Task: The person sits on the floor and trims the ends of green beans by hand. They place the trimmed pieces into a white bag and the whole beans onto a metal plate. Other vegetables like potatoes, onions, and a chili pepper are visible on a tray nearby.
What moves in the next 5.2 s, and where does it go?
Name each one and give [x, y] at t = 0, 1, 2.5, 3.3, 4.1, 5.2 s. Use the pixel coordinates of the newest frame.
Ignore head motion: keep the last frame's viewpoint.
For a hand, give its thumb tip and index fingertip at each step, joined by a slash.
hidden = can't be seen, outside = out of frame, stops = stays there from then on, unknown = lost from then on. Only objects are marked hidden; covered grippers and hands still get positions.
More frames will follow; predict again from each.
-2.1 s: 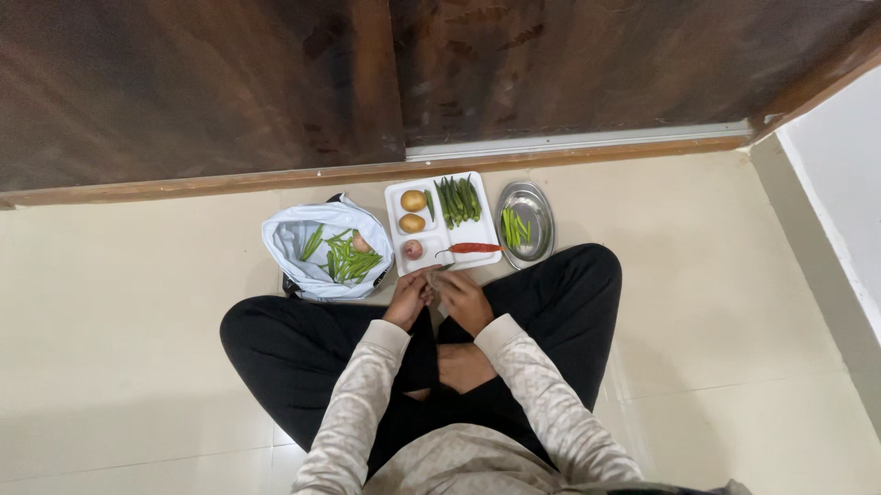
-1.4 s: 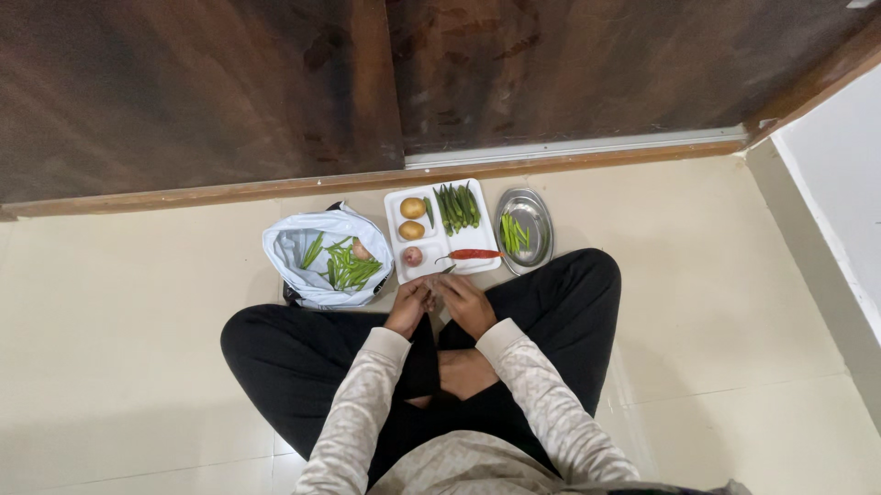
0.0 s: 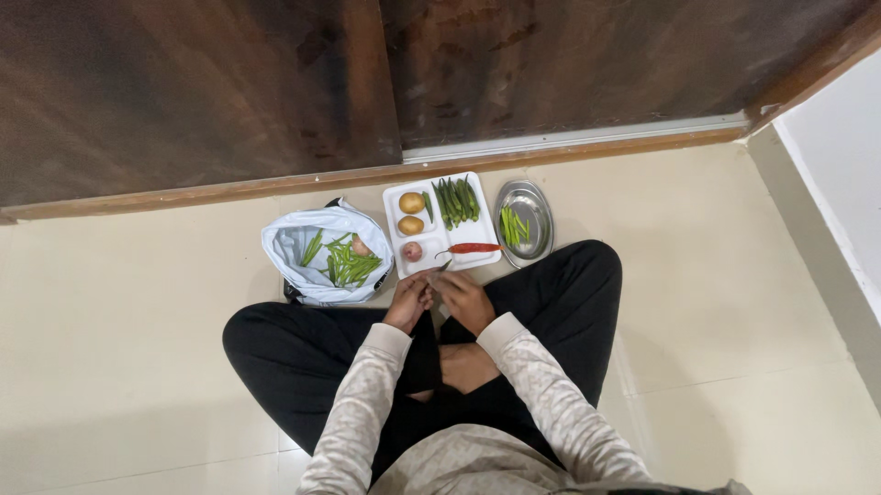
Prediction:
small kitchen knife: [431, 278] [433, 279] [446, 265] [434, 280] [442, 268] [446, 267]

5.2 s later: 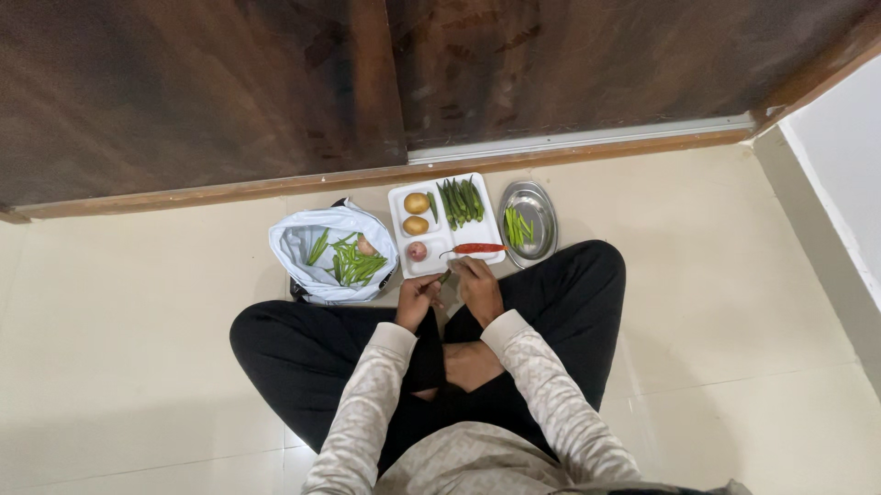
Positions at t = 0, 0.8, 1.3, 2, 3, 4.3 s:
small kitchen knife: [450, 265] [441, 272] [439, 275] [451, 271] [435, 277] [454, 275]
green okra pod: [442, 278] [445, 265] [440, 265] [441, 268] [445, 267] [474, 184]
left hand: [436, 282]/[442, 274] [434, 278]/[443, 269] [434, 280]/[443, 268] [436, 290]/[443, 276] [437, 285]/[444, 284] [356, 276]/[364, 262]

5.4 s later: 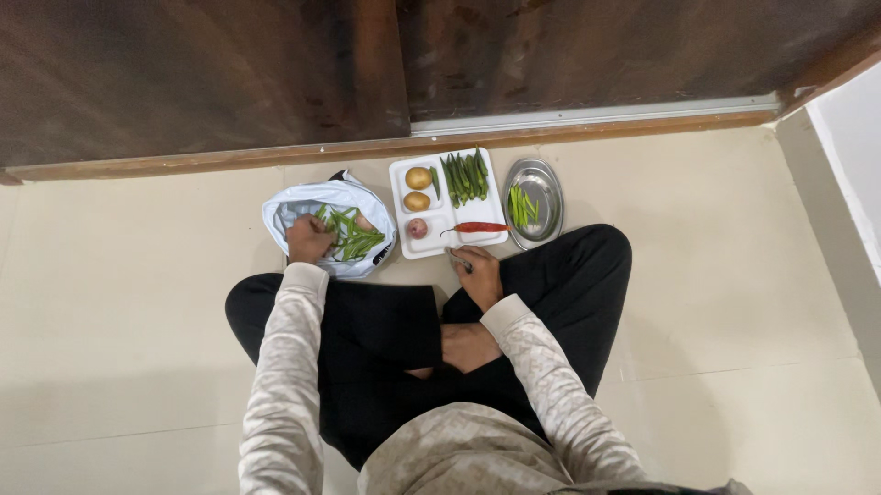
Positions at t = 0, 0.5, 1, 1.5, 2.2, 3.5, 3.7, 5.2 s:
small kitchen knife: [456, 257] [428, 250] [437, 248] [434, 249] [428, 260] [436, 254] [439, 250] [445, 249]
green okra pod: [311, 224] [393, 246] [433, 253] [429, 265] [426, 266] [430, 261] [432, 260] [436, 258]
left hand: [335, 234]/[322, 231] [388, 255]/[384, 247] [428, 260]/[436, 249] [430, 265]/[438, 266] [425, 262]/[436, 253] [428, 262]/[437, 261] [426, 264]/[437, 256] [433, 258]/[443, 256]

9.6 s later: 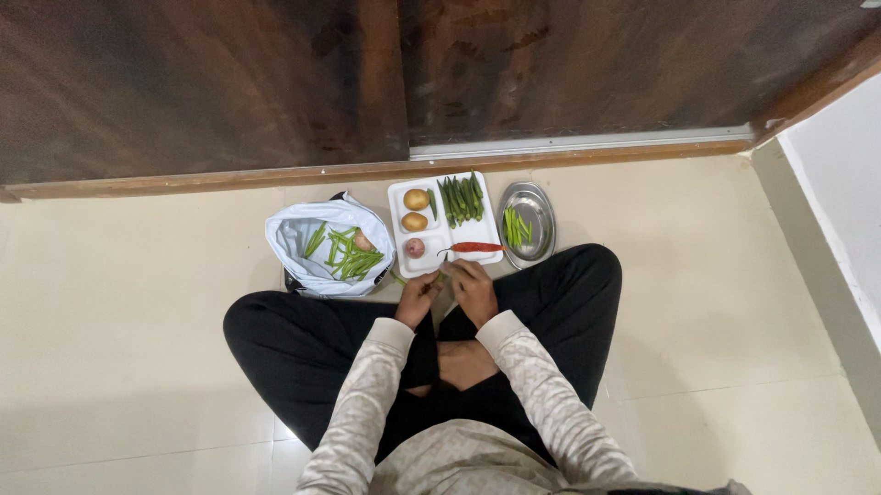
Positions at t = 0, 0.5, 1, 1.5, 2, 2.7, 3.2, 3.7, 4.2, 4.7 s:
left hand: [441, 286]/[446, 271] [436, 285]/[442, 263] [428, 272]/[437, 267] [435, 278]/[442, 264] [429, 277]/[443, 265] [431, 279]/[444, 265] [438, 278]/[448, 275] [429, 272]/[441, 278] stops

